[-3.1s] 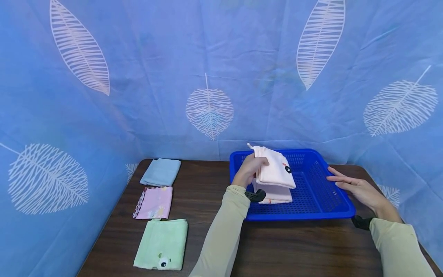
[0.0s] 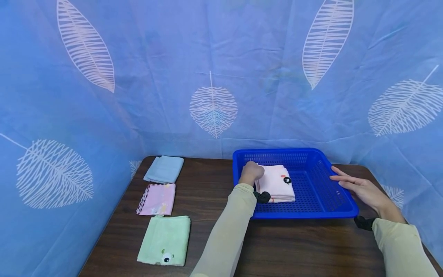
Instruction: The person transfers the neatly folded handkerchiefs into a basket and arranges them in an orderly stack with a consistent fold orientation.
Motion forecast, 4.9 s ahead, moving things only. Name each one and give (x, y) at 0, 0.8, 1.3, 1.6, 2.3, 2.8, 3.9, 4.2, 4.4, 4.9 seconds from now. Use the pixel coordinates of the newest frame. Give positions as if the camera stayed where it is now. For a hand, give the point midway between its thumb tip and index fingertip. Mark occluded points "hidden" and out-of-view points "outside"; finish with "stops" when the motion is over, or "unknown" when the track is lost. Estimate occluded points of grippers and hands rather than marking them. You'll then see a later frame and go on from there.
left hand: (264, 171) (267, 162) (263, 148) stops

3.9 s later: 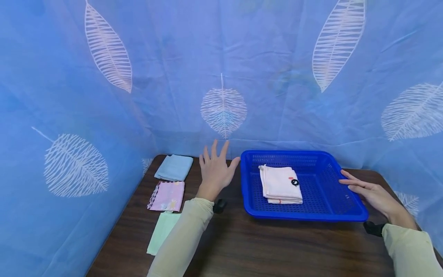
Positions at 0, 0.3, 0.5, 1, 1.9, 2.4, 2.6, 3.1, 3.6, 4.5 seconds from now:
left hand: (238, 149) (232, 152) (227, 154) (213, 159) (188, 181) (180, 197) (178, 201) (178, 211) (176, 219) (173, 221)

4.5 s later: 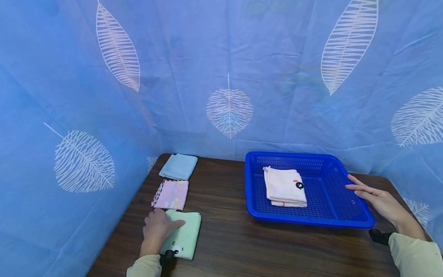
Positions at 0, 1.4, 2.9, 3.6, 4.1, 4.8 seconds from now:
light green folded handkerchief with cartoon eye: (181, 235) (180, 231) (178, 222) (189, 208) (195, 194) (200, 182)
left hand: (176, 219) (178, 218) (177, 203) (188, 192) (195, 186) (200, 172)

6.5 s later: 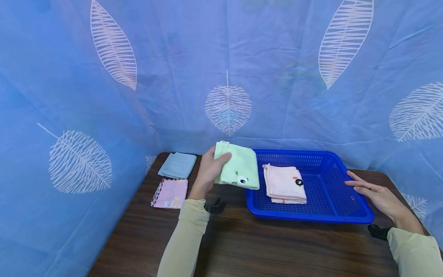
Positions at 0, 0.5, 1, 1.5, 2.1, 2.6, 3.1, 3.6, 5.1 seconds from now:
light green folded handkerchief with cartoon eye: (237, 165) (249, 164) (261, 161) (270, 161) (278, 160) (285, 164) (287, 167) (290, 168) (287, 176)
left hand: (234, 150) (246, 148) (259, 148) (268, 148) (276, 148) (283, 150) (285, 154) (289, 157) (278, 165)

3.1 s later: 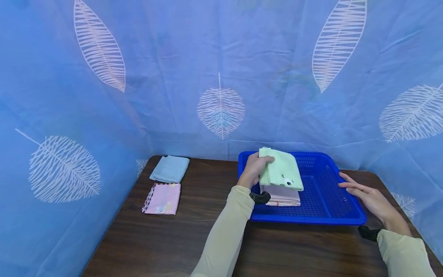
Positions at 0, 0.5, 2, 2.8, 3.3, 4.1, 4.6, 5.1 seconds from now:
light green folded handkerchief with cartoon eye: (280, 169) (284, 171) (281, 178) stops
left hand: (279, 157) (283, 160) (271, 167) (267, 167) (265, 162) (265, 153) (259, 144) (255, 141)

